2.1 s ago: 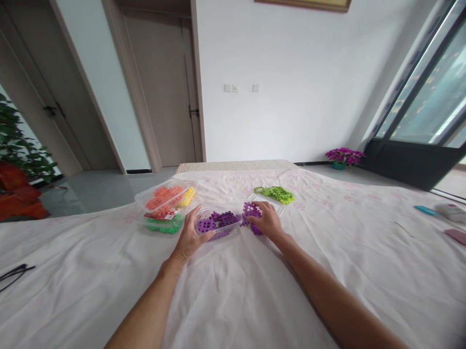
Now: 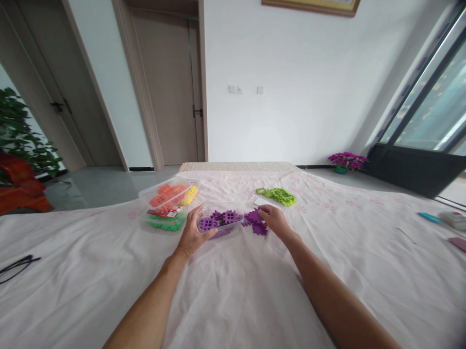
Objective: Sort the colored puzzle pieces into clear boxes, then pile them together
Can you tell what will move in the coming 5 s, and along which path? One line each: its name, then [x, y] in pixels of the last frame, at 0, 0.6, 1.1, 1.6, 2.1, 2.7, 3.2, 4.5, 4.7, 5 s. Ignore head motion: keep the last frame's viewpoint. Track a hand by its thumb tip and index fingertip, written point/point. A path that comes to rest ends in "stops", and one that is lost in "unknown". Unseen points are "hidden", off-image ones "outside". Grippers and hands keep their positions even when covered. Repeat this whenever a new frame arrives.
solid purple puzzle piece: hidden [257, 221] [226, 213] hidden hidden hidden hidden hidden hidden hidden
purple puzzle piece with holes: hidden hidden hidden hidden [252, 218] [256, 218] [256, 203] hidden hidden hidden
right hand: [260, 211]/[258, 207] [262, 222]/[259, 211] [232, 220]/[228, 206] [242, 204]/[239, 199] [251, 223]/[249, 216] [256, 221]/[258, 217] [254, 209]/[253, 204] [258, 222]/[253, 221] [262, 220]/[257, 217] [258, 230]/[256, 218]

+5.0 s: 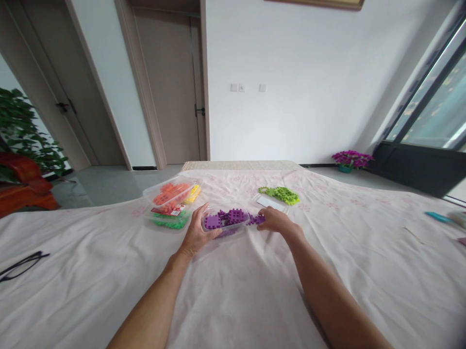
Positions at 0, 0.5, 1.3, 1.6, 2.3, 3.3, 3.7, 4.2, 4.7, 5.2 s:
clear plastic box of purple pieces: [224, 222] [223, 225] [225, 224] [226, 224] [225, 225] [225, 223] [225, 223] [231, 227] [233, 230] [233, 231]
clear lid with red label: [272, 204] [272, 204] [272, 204] [272, 204] [272, 204] [271, 203] [279, 195] [251, 209] [235, 218] [234, 219]
solid purple puzzle piece: [258, 219] [236, 208] hidden hidden hidden hidden hidden hidden hidden hidden
purple puzzle piece with holes: hidden hidden [250, 219] [252, 219] [245, 202] [236, 217] [237, 218] [243, 226] hidden hidden
left hand: [219, 230]/[207, 204] [222, 231]/[208, 204] [221, 231]/[218, 217] [221, 231]/[218, 222] [221, 230]/[216, 222] [220, 229]/[208, 205] [219, 229]/[208, 205] [220, 232]/[212, 205] [215, 216]/[212, 205] [214, 223]/[212, 208]
right hand: [261, 229]/[259, 217] [235, 217]/[235, 200] [258, 210]/[251, 198] [252, 226]/[246, 219] [244, 211]/[245, 194] [271, 213]/[272, 211] [283, 201]/[281, 200] [263, 199]/[260, 204] [244, 208]/[243, 209] [241, 207]/[243, 214]

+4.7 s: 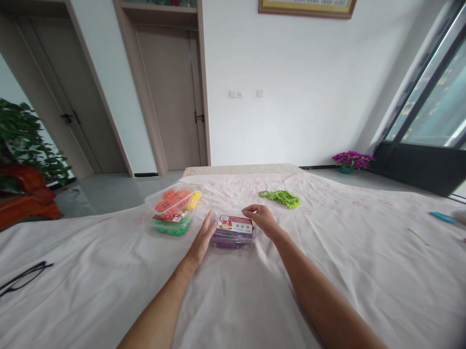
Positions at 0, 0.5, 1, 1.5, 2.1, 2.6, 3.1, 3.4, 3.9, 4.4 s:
clear plastic box of purple pieces: [234, 236] [234, 237] [234, 237] [233, 237] [233, 230] [210, 211] stops
clear lid with red label: [235, 224] [234, 225] [234, 226] [234, 227] [232, 222] [209, 206] stops
left hand: [215, 222]/[213, 210] [215, 228]/[212, 213] [217, 231]/[217, 225] [217, 232]/[215, 222] [216, 231]/[214, 227] [208, 220]/[198, 217] [190, 242]/[188, 228] [125, 266]/[126, 246] [24, 315]/[37, 305] [124, 301]/[138, 272]
right hand: [245, 212]/[244, 214] [242, 211]/[244, 218] [245, 210]/[245, 217] [246, 211]/[248, 218] [258, 208]/[250, 218] [277, 234]/[271, 227] stops

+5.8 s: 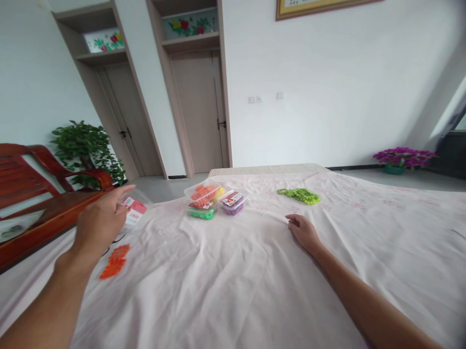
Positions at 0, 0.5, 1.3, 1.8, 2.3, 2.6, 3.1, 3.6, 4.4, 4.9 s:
clear plastic box: hidden hidden hidden hidden hidden [178, 243] [189, 243] [259, 236] [260, 238] [253, 227]
clear lid with red label: [133, 209] [224, 217] [276, 221] [276, 220] [277, 220] [276, 220] [281, 217] [329, 179] [303, 192] [297, 185]
solid orange puzzle piece: [112, 269] [112, 269] [142, 235] [154, 221] [214, 228] stops
orange puzzle piece with holes: [120, 253] [120, 253] hidden hidden [218, 221] [221, 217] stops
pile of lime green puzzle pieces: [301, 196] [301, 196] [301, 196] [301, 196] [301, 196] [301, 196] [301, 196] [301, 196] [300, 203] [299, 219]
left hand: [125, 205]/[133, 187] [208, 211]/[208, 197] [133, 249]/[128, 249] [163, 215]/[165, 216] [208, 197]/[213, 198] [186, 205]/[186, 204] [200, 236]/[200, 228] [241, 230]/[236, 220] [253, 249]/[248, 226] [247, 237]/[240, 231]
right hand: [291, 224]/[287, 218] [245, 218]/[239, 209] [287, 220]/[285, 220] [288, 219]/[286, 220] [288, 219]/[286, 220] [288, 219]/[286, 220] [293, 218]/[288, 216] [338, 187]/[337, 183] [314, 193]/[312, 194] [309, 187]/[304, 186]

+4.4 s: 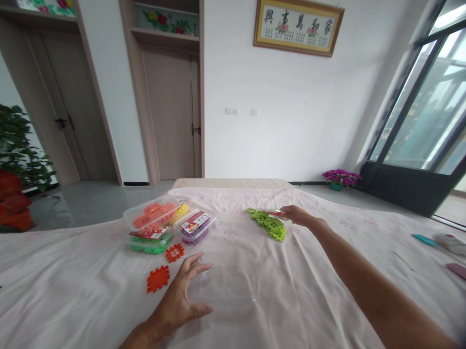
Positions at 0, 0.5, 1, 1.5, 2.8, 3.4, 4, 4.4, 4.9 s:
clear plastic box: [223, 289] [216, 268] [213, 271] [215, 269] [195, 267] [203, 268] [215, 273] [209, 278] [208, 269]
clear lid with red label: [275, 213] [268, 205] [258, 217] [286, 208] [287, 246] stops
pile of lime green puzzle pieces: [270, 225] [269, 244] [266, 243] [262, 290] stops
lime green ring puzzle piece: hidden hidden hidden hidden hidden [257, 259] [231, 241] [200, 277] [198, 274]
left hand: [212, 309]/[210, 266] [206, 284]/[198, 273] [207, 285]/[199, 273] [207, 285]/[199, 274] [196, 281]/[188, 274] [198, 281]/[191, 248] [207, 294]/[203, 248] [206, 297]/[200, 247] [202, 284]/[196, 245]
right hand: [285, 215]/[283, 216] [280, 208]/[275, 205] [271, 217]/[269, 218] [296, 215]/[290, 210] [299, 240]/[299, 233] [260, 281]/[252, 254] [230, 257]/[228, 226] [208, 288]/[195, 264] [241, 250]/[234, 236]

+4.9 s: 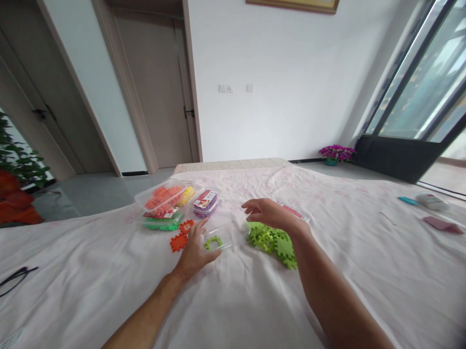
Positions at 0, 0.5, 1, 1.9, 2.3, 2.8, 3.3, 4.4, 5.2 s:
pile of lime green puzzle pieces: [273, 242] [273, 242] [273, 242] [273, 242] [273, 242] [273, 242] [273, 242] [259, 227] [253, 209]
solid lime green puzzle piece: [255, 228] [254, 227] [250, 204] [212, 239] [210, 238] [210, 238] [214, 240] [212, 238] [213, 235]
lime green square frame puzzle piece: hidden hidden hidden hidden [256, 230] [255, 225] [237, 225] [225, 232] [227, 230]
right hand: [249, 220]/[241, 209] [255, 227]/[249, 217] [249, 211]/[249, 196] [241, 215]/[235, 208] [260, 241]/[252, 225] [263, 223]/[258, 220] [239, 219]/[235, 219] [252, 241]/[251, 219] [257, 218]/[258, 206]

